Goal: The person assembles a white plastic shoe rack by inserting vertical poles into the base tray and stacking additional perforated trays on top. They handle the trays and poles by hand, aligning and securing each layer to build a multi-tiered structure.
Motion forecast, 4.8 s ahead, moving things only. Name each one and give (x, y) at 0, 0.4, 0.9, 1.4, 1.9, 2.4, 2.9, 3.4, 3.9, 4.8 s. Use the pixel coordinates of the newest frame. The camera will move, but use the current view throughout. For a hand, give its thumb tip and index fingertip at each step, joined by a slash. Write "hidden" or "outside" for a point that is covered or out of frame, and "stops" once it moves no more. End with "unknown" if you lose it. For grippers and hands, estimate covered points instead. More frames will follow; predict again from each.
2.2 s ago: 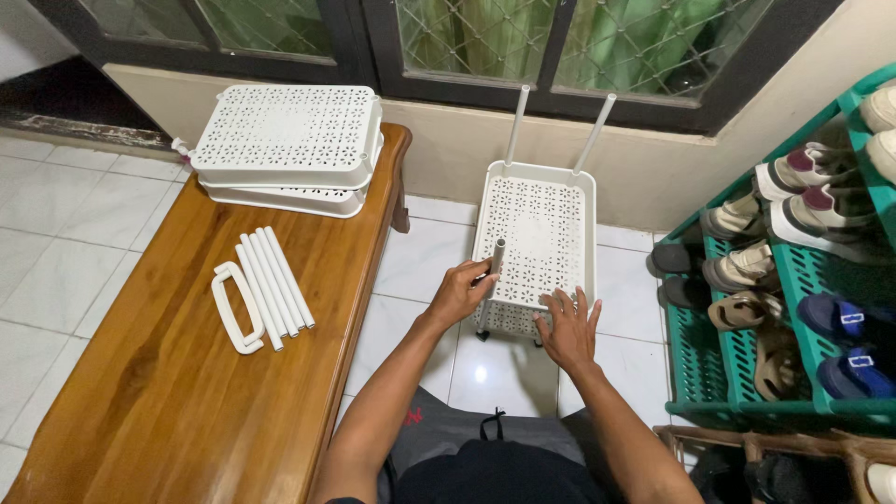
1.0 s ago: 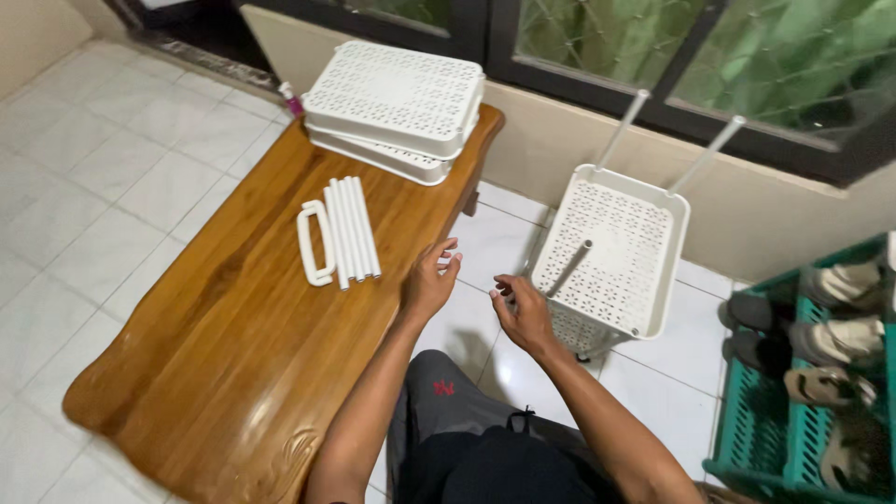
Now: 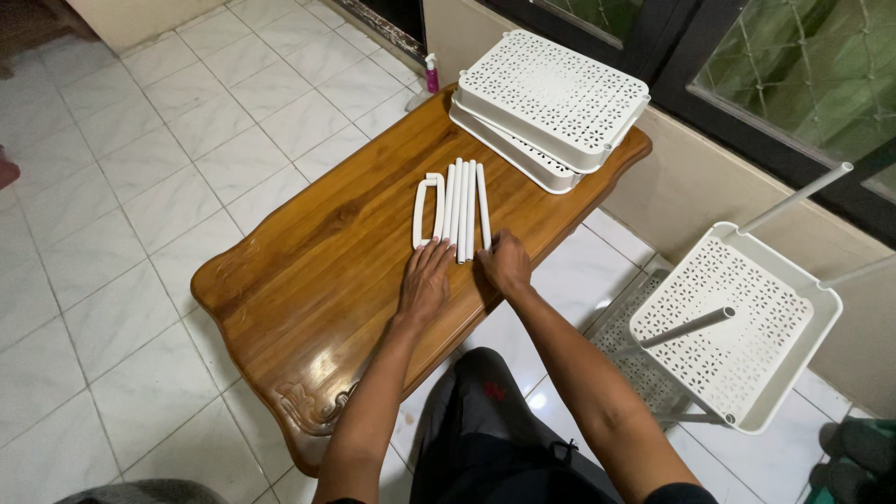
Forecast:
white plastic pole: (484, 207) (491, 205) (524, 178) (598, 199) (779, 247) outside (888, 394) (857, 420) (841, 428) (823, 429)
left hand: (439, 272)/(451, 247) (446, 259)/(442, 241) (516, 182)/(522, 175) (598, 204)/(607, 195) (775, 252)/(785, 242) outside (871, 396)/(876, 377) (723, 410)/(731, 399) (717, 410)/(725, 403) (718, 404)/(730, 404)
right hand: (480, 251)/(495, 241) (500, 238)/(497, 240) (538, 242)/(528, 233) (600, 270)/(587, 259) (761, 305)/(752, 289) (876, 394)/(860, 374) (848, 422)/(840, 404) (806, 429)/(804, 414) (791, 434)/(800, 420) (780, 437)/(791, 421)

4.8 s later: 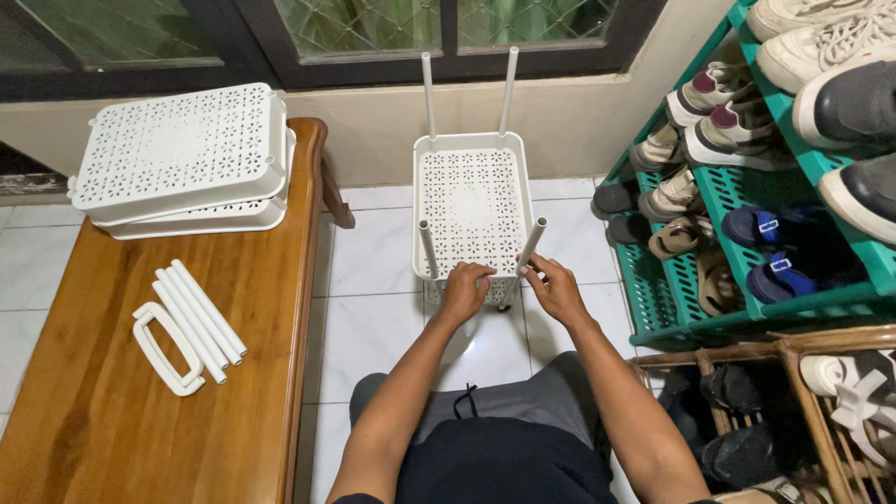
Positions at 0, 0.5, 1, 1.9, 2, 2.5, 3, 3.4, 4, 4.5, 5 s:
white plastic pole: (531, 245) (532, 247) (533, 249) (590, 212) stops
left hand: (488, 280)/(494, 273) (489, 282)/(492, 270) (435, 278)/(420, 262) (431, 275)/(426, 268) (428, 272)/(424, 264) (398, 239)/(393, 227) (447, 303)/(443, 293) (483, 304)/(486, 287) (453, 300)/(458, 286) (406, 278)/(415, 266) (406, 276)/(411, 266)
right hand: (523, 271)/(522, 253) (520, 281)/(522, 260) (531, 257)/(532, 242) (528, 264)/(527, 236) (527, 268)/(526, 236) (476, 296)/(476, 273) (519, 257)/(523, 229) (531, 248)/(538, 224) (531, 259)/(532, 239) (503, 292)/(508, 258) (521, 292)/(525, 253)

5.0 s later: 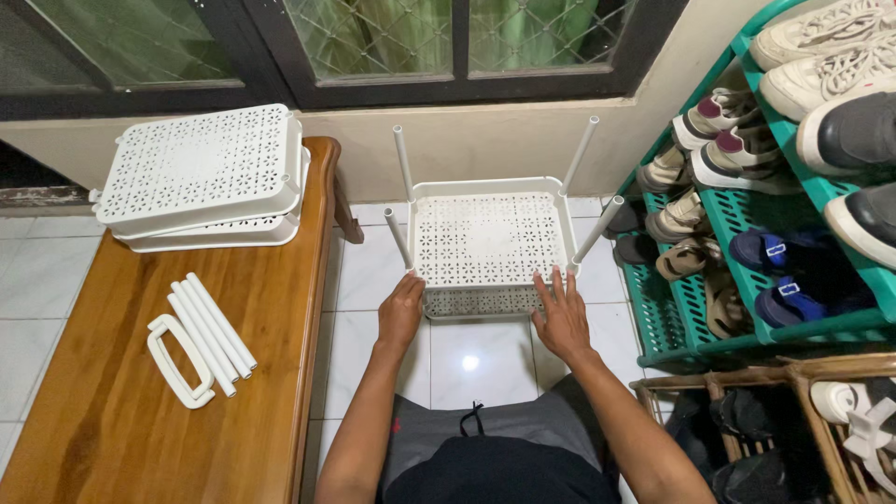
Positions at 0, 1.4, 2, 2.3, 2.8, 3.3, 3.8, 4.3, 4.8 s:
white wheeled rack with upright poles: (491, 237) (488, 238) (478, 252) stops
left hand: (417, 292)/(423, 282) (422, 294)/(417, 279) (296, 342)/(266, 321) (236, 379)/(201, 366) (255, 373)/(225, 359) (262, 363)/(238, 347) (269, 331)/(247, 318) (284, 294)/(256, 272) (278, 292)/(251, 275)
right hand: (531, 312)/(536, 272) (522, 305)/(534, 267) (332, 327)/(317, 295) (255, 352)/(235, 322) (263, 369)/(253, 338) (270, 360)/(257, 330) (281, 326)/(275, 293) (286, 222)/(308, 203) (268, 192)/(294, 193)

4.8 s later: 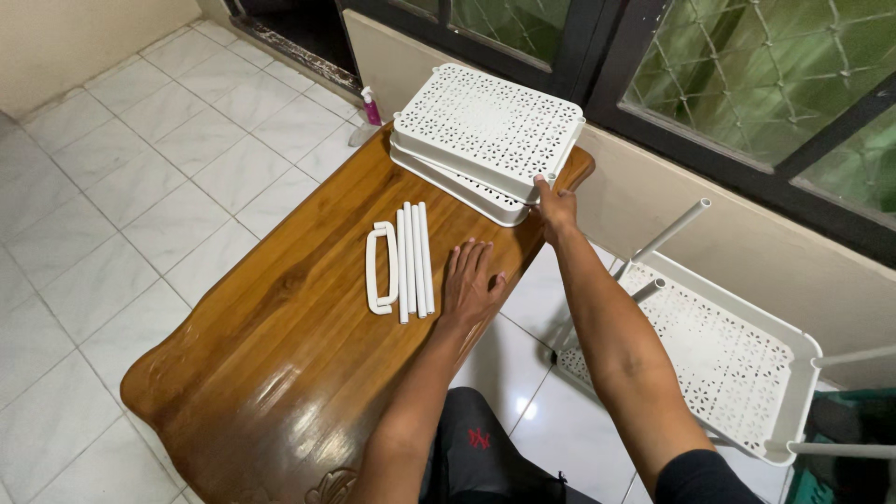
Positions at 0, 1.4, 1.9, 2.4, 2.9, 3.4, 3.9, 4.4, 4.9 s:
white perforated tray: (489, 123) (485, 165) (593, 188) (634, 206) (645, 211) (685, 222) (837, 208) outside outside
left hand: (499, 273)/(488, 243) (315, 222)/(336, 219) (457, 190)/(454, 186) (500, 191)/(493, 190) (511, 193)/(503, 187) (544, 192)/(531, 188) (612, 211)/(615, 195) (647, 225)/(660, 197) (776, 263)/(757, 249)
right hand: (537, 177)/(547, 188) (604, 223)/(582, 204) (755, 239)/(720, 224) (779, 265)/(742, 250) (792, 276)/(755, 261) (834, 302)/(795, 281) outside outside outside

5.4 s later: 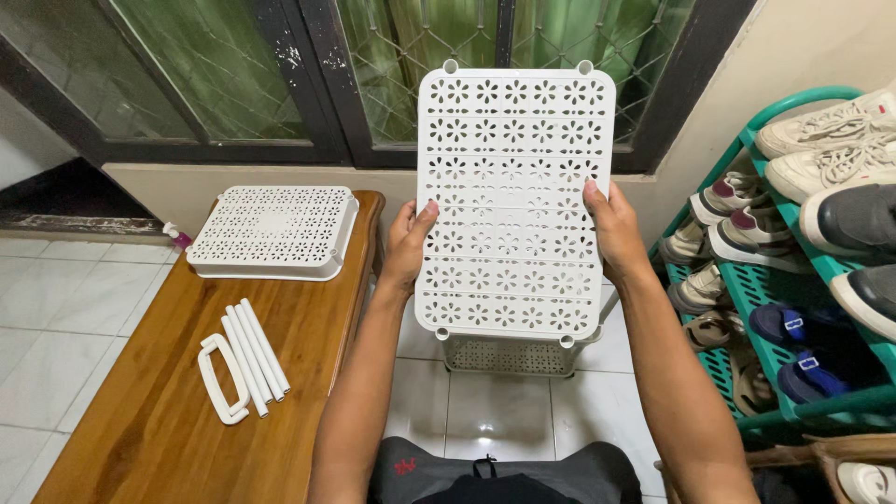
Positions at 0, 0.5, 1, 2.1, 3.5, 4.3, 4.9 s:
white perforated tray: (514, 204) (461, 163) (546, 157) (522, 205) (541, 233) (533, 207) (533, 207)
left hand: (431, 204)/(437, 200) (417, 231)/(418, 216) (352, 214)/(375, 188) (401, 207)/(400, 195) (401, 241)/(405, 183) (405, 229)/(397, 184) (405, 229)/(395, 184)
right hand: (590, 183)/(574, 177) (599, 274)/(585, 255) (676, 193)/(650, 179) (646, 208)/(632, 197) (687, 203)/(687, 164) (686, 222)/(668, 202) (680, 224)/(667, 199)

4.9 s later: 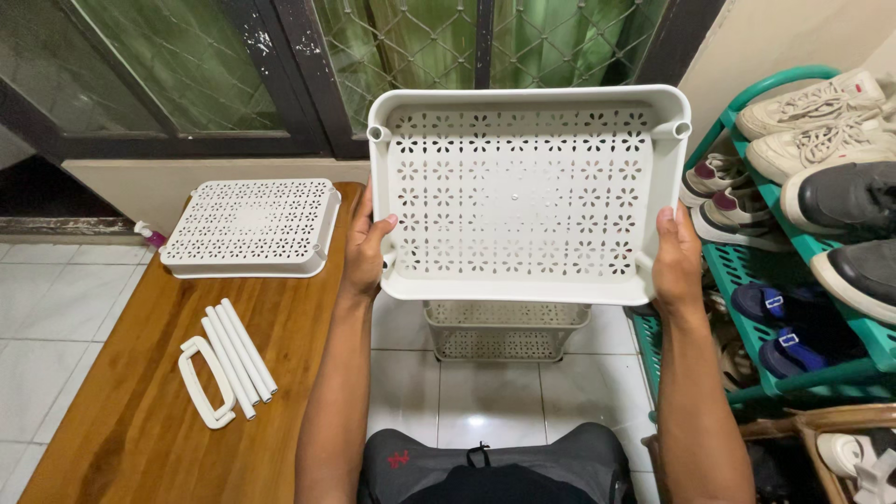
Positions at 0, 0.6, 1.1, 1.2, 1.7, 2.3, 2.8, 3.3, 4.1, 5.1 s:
white perforated tray: (521, 196) (521, 198) (518, 207) (515, 208) (515, 209) (515, 211) (517, 206) (512, 200) (508, 195) (514, 248)
left hand: (392, 220)/(381, 174) (394, 220)/(386, 176) (399, 210)/(405, 178) (399, 208)/(406, 177) (405, 213)/(408, 179) (405, 215)/(407, 183) (407, 212)/(410, 178) (412, 203)/(416, 175) (400, 199)/(396, 169) (458, 307)/(453, 294)
right hand: (666, 211)/(653, 186) (663, 214)/(650, 193) (649, 208)/(624, 197) (641, 218)/(624, 199) (634, 228)/(623, 202) (633, 231)/(621, 207) (634, 225)/(626, 199) (620, 218)/(612, 198) (635, 210)/(632, 186) (581, 269)/(577, 254)

